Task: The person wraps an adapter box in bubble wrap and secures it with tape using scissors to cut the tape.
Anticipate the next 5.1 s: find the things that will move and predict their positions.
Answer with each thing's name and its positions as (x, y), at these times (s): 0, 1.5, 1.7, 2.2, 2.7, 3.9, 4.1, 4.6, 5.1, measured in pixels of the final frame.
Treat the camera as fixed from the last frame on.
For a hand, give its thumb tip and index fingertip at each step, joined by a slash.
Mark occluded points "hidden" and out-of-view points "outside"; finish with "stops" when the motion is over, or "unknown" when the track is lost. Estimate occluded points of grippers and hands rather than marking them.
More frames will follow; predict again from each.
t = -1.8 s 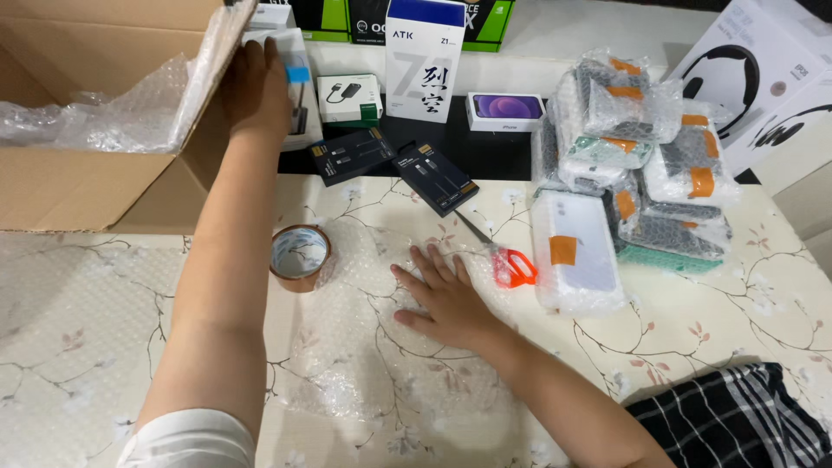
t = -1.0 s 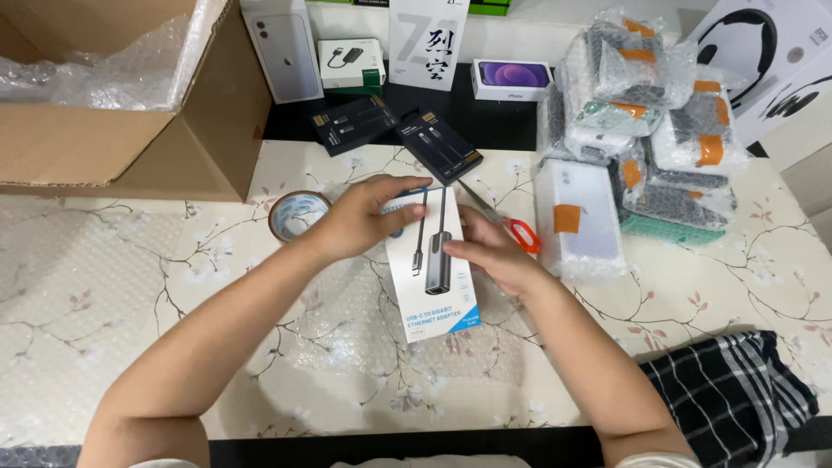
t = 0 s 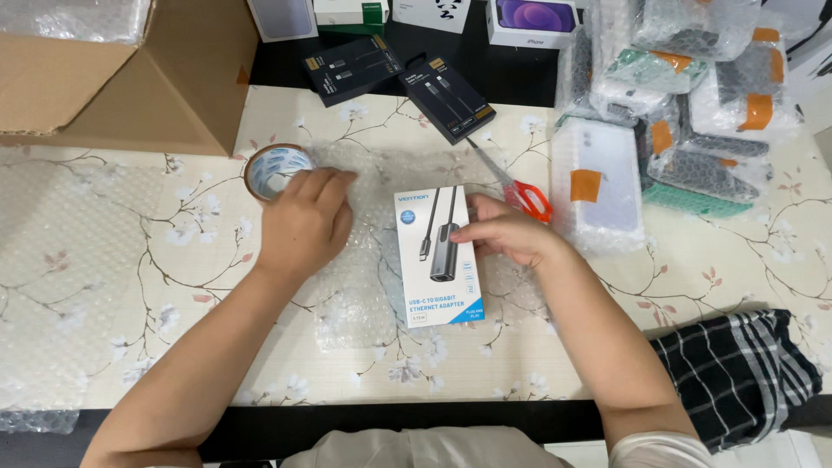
white and blue ethernet adapter box: (438, 256) (420, 252) (417, 256) (417, 256) (417, 256) (412, 235) (409, 246) (409, 240) (415, 238)
brown tape roll: (279, 175) (233, 170) stops
left hand: (345, 199)/(351, 177) (386, 295)/(371, 203) (354, 254)/(292, 197) (350, 238)/(339, 211) (346, 241)/(342, 198) (341, 260)/(334, 200) (344, 261)/(333, 197) (341, 266)/(335, 195) (382, 352)/(387, 315)
right hand: (447, 234)/(447, 209) (435, 229)/(455, 200) (487, 212)/(521, 214) (487, 225)/(495, 199) (444, 334)/(409, 234) (442, 281)/(415, 230) (438, 286)/(401, 245) (441, 277)/(407, 250) (435, 346)/(434, 311)

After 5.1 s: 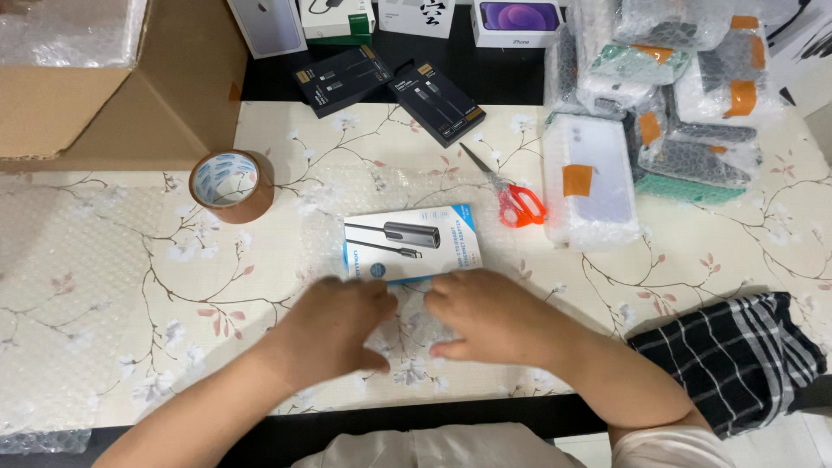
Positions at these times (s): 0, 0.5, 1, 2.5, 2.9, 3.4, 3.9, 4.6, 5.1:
white and blue ethernet adapter box: (412, 243) (412, 243) (415, 237) (419, 279) (418, 279) (419, 279) (418, 275) (422, 275) (429, 283)
small bubble wrap sheet: (411, 276) (407, 272) (406, 223) (421, 288) (417, 291) (418, 291) (417, 289) (414, 287) (421, 293)
left hand: (385, 359)/(388, 321) (380, 307)/(388, 302) (374, 238)/(375, 221) (431, 301)/(396, 232) (437, 303)/(406, 231) (434, 304)/(404, 216) (434, 299)/(411, 230) (438, 301)/(415, 236) (441, 314)/(446, 270)
right hand: (437, 350)/(435, 315) (439, 317)/(435, 308) (423, 230)/(426, 186) (436, 232)/(443, 240) (423, 245)/(427, 248) (416, 258)/(415, 225) (434, 216)/(429, 197) (415, 224)/(410, 223) (425, 210)/(419, 192)

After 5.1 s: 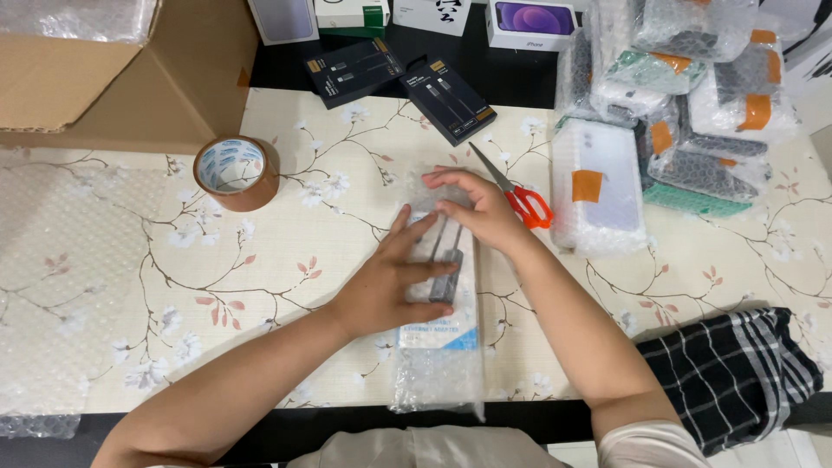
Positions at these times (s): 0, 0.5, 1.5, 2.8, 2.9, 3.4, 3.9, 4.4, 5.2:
small bubble wrap sheet: (438, 289) (434, 292) (449, 310) stops
brown tape roll: (237, 173) (237, 173) (242, 168) (427, 188) (426, 189) (421, 190) (406, 208) (407, 238) (335, 246)
left hand: (447, 312)/(454, 268) (446, 313)/(453, 271) (258, 202)/(252, 194) (445, 239)/(439, 220) (445, 239)/(440, 221) (446, 235)/(427, 224) (453, 244)/(416, 217) (435, 243)/(425, 231) (360, 231)/(347, 172)
right hand: (435, 206)/(430, 188) (437, 237)/(416, 209) (456, 201)/(452, 181) (457, 215)/(456, 211) (458, 217)/(456, 213) (464, 221)/(459, 223) (466, 229)/(479, 198) (501, 233)/(528, 175) (395, 168)/(395, 110)

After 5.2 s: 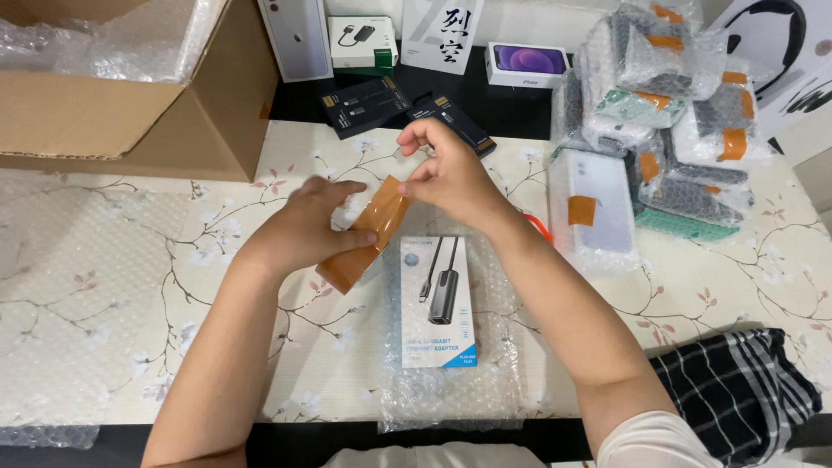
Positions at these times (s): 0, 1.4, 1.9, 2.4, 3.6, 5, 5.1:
brown tape roll: (347, 260) (346, 204) (345, 220) (351, 226) (366, 248) (355, 241) (356, 241)
orange-handled scissors: (533, 225) (508, 211) (555, 158) (444, 180) (418, 168) (468, 157) (480, 160)
left hand: (370, 247)/(358, 194) (353, 173)/(336, 161) (343, 166)/(342, 170) (344, 190)/(336, 167) (352, 193)/(366, 190) (355, 187)/(366, 184) (357, 185)/(366, 184)
right hand: (402, 190)/(403, 139) (511, 239)/(530, 230) (544, 210)/(591, 165) (478, 219)/(467, 164) (374, 215)/(407, 164) (489, 194)/(484, 147) (514, 198)/(499, 154)

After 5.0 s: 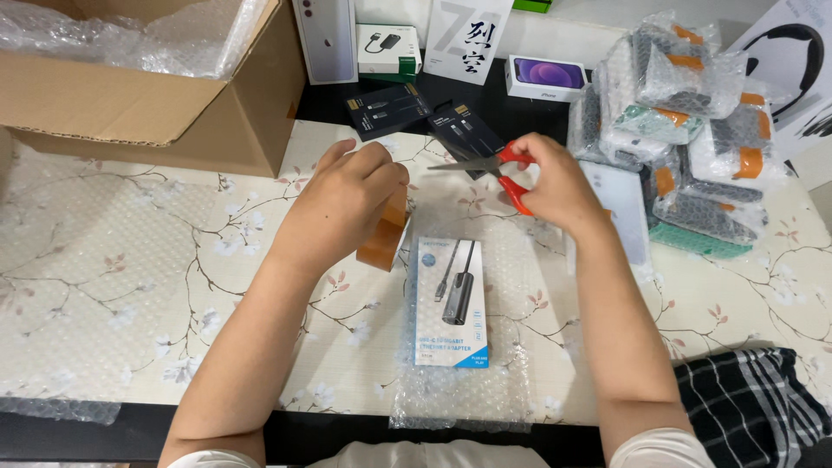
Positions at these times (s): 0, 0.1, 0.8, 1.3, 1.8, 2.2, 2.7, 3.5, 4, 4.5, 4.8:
brown tape roll: (381, 241) (382, 240) (389, 241) (390, 240) (391, 239) (392, 235) (384, 233) (243, 232) (249, 230) stops
orange-handled scissors: (493, 165) (506, 166) (483, 182) (483, 184) (497, 190) (512, 193) (548, 181) (561, 186) (552, 180) (565, 207) (565, 207)
cut piece of brown tape: hidden hidden hidden hidden hidden (335, 152) (345, 165) (261, 188) (427, 226) (453, 245) (452, 244)
left hand: (384, 188)/(395, 186) (387, 186)/(396, 186) (395, 187)/(404, 183) (393, 187)/(403, 183) (389, 164)/(399, 163) (367, 222)/(324, 137) (389, 260)/(331, 170) (256, 269)/(265, 192) (419, 309)/(429, 226) (452, 313)/(457, 247) (455, 314)/(457, 243)
right hand: (510, 202)/(508, 157) (534, 208)/(522, 164) (505, 232)/(484, 189) (502, 232)/(484, 190) (510, 230)/(490, 198) (511, 235)/(494, 212) (511, 235)/(514, 181) (544, 243)/(580, 198) (513, 224)/(562, 200) (524, 245)/(543, 246) (503, 267)/(528, 293)

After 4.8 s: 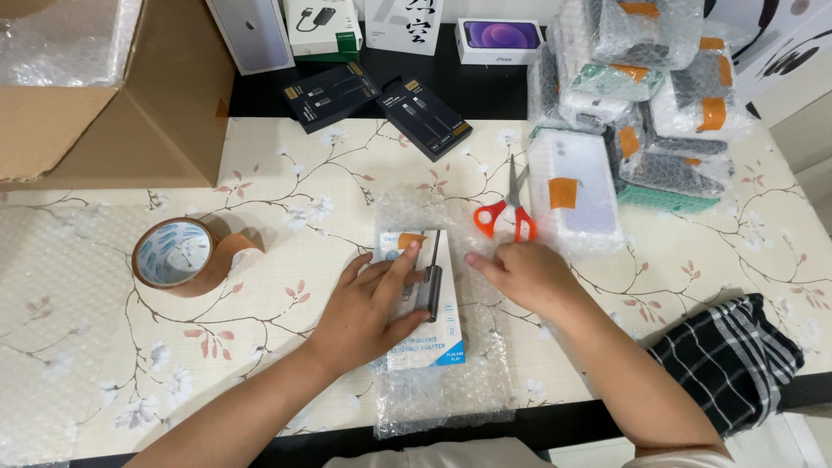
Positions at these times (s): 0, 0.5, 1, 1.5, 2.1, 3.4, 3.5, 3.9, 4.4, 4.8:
small bubble wrap sheet: (438, 311) (424, 309) (420, 306) (431, 304) stops
cut piece of brown tape: (410, 241) (393, 230) (405, 238) (397, 234) (400, 227) (407, 237) (413, 240) (438, 256) (447, 263) (439, 253)
left hand: (422, 314)/(413, 240) (422, 313)/(391, 235) (425, 306)/(402, 245) (413, 311)/(393, 239) (419, 313)/(394, 234) (426, 309)/(407, 241) (428, 309)/(411, 239) (435, 315)/(440, 262) (441, 335)/(442, 264) (439, 334)/(435, 253)
right hand: (469, 255)/(499, 277) (437, 261)/(431, 232) (442, 268)/(445, 244) (449, 286)/(461, 254) (439, 287)/(450, 266) (441, 274)/(443, 246) (435, 269)/(437, 247) (445, 256)/(432, 237) (426, 237)/(404, 218) (455, 275)/(427, 242)

